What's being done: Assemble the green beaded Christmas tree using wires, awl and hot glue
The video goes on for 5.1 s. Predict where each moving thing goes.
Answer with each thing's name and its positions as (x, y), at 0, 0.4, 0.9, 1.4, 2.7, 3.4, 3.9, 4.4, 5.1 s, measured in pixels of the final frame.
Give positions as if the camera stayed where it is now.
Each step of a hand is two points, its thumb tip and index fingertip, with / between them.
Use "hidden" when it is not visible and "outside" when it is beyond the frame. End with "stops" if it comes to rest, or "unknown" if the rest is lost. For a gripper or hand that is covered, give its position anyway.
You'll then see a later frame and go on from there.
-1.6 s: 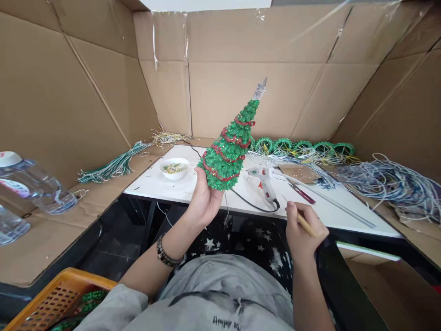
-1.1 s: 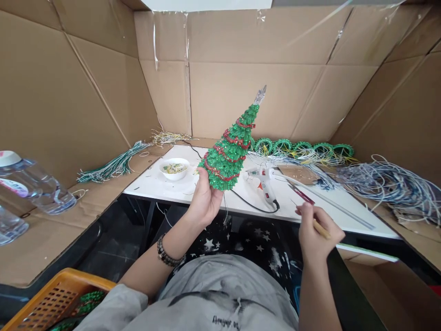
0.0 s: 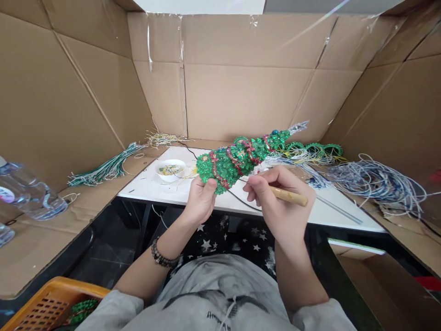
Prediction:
green beaded Christmas tree: (238, 158) (240, 159) (240, 159) (240, 163) (232, 159) (181, 135) (164, 129) stops
wooden-handled awl: (278, 193) (281, 197) (278, 195) (284, 191) (284, 206) (284, 199) stops
left hand: (215, 179)/(222, 163) (209, 176)/(219, 159) (215, 176)/(221, 162) (219, 179)/(225, 166) (195, 163)/(213, 153) (153, 148)/(167, 133) (133, 145)/(148, 128) (132, 146)/(142, 132) (133, 146)/(142, 132)
right hand: (247, 175)/(255, 190) (267, 173)/(260, 193) (252, 172)/(256, 195) (266, 163)/(257, 188) (274, 196)/(275, 198) outside unknown

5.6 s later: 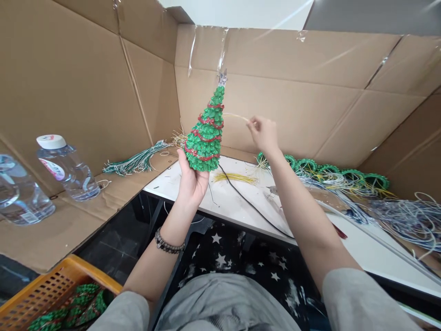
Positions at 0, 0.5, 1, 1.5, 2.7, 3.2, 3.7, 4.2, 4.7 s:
green beaded Christmas tree: (207, 133) (228, 145) (236, 150) (240, 151) (248, 159) (249, 160) (254, 165) (265, 168) (271, 173)
thin yellow wire: (236, 116) (244, 156) (247, 160) (253, 171) (263, 169) (260, 173) (266, 178) (274, 171) (281, 178)
left hand: (178, 148)/(189, 133) (202, 153)/(213, 141) (214, 157)/(226, 150) (221, 158)/(231, 155) (225, 160)/(236, 156) (223, 160)/(237, 155) (227, 164)/(247, 163) (256, 187)/(254, 174) (261, 188)/(253, 181)
right hand: (247, 124)/(245, 128) (264, 164)/(256, 159) (245, 168)/(243, 163) (247, 165)/(245, 170) (269, 179)/(258, 176) (251, 199)/(244, 200) (254, 175)/(262, 164) (270, 178)/(273, 169) (272, 186)/(280, 175)

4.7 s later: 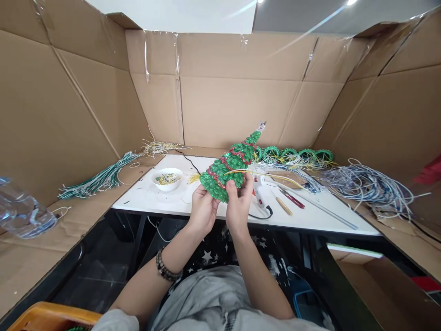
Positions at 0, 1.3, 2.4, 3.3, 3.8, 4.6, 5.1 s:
green beaded Christmas tree: (229, 168) (242, 168) (225, 164) (229, 168) stops
left hand: (222, 184)/(215, 178) (215, 177)/(216, 189) (222, 187)/(225, 180) (219, 185)/(225, 183) (219, 184)/(226, 185) (220, 183)/(225, 178) (221, 183)/(225, 180)
right hand: (229, 180)/(239, 168) (247, 181)/(253, 167) (234, 184)/(231, 179) (236, 189)/(231, 184) (238, 185)/(233, 184) (238, 183)/(233, 183) (239, 181)/(232, 182)

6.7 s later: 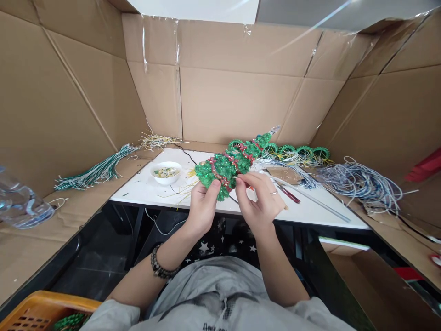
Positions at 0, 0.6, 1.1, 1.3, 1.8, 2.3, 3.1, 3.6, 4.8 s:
green beaded Christmas tree: (228, 165) (231, 170) (231, 170) (234, 171) (218, 164) stops
white hot glue gun: hidden hidden hidden hidden hidden (255, 179) (251, 196) stops
left hand: (219, 178)/(224, 176) (228, 180)/(228, 178) (228, 180)/(228, 178) (229, 182)/(230, 181) (201, 167)/(208, 162) stops
right hand: (238, 181)/(237, 180) (236, 178)/(235, 177) (240, 176)/(240, 178) (241, 177)/(240, 179) (241, 179)/(236, 172) (247, 185)/(255, 185) (243, 202)/(242, 199) (243, 200)/(244, 202) (244, 200)/(245, 205)

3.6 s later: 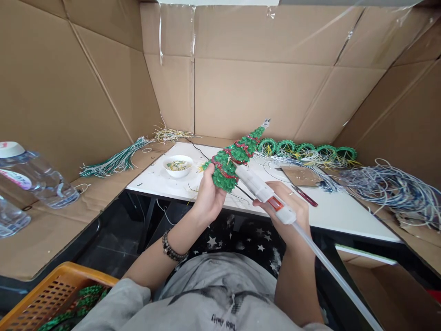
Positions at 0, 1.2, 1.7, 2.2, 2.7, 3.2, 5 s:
green beaded Christmas tree: (233, 160) (233, 159) (234, 159) (234, 159) (232, 161) (231, 159) (253, 174)
white hot glue gun: (265, 193) (266, 193) (267, 194) (267, 194) (281, 187) (268, 172) hidden
left hand: (212, 162)/(222, 157) (211, 161)/(220, 156) (211, 162)/(222, 157) (210, 162)/(223, 158) (210, 162)/(220, 156) (207, 161)/(219, 153) (257, 185)/(246, 170)
right hand: (256, 197)/(256, 200) (256, 197)/(258, 203) (258, 197)/(257, 203) (257, 197)/(257, 201) (263, 190)/(265, 188) (258, 175)/(262, 181) (274, 172)/(275, 158)

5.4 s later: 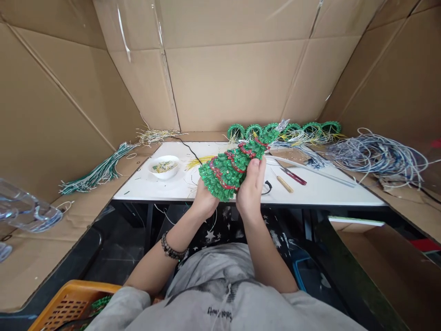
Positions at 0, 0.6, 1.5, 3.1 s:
left hand: (233, 172)/(229, 160) (229, 172)/(232, 161) (227, 174)/(229, 161) (193, 180)/(207, 189)

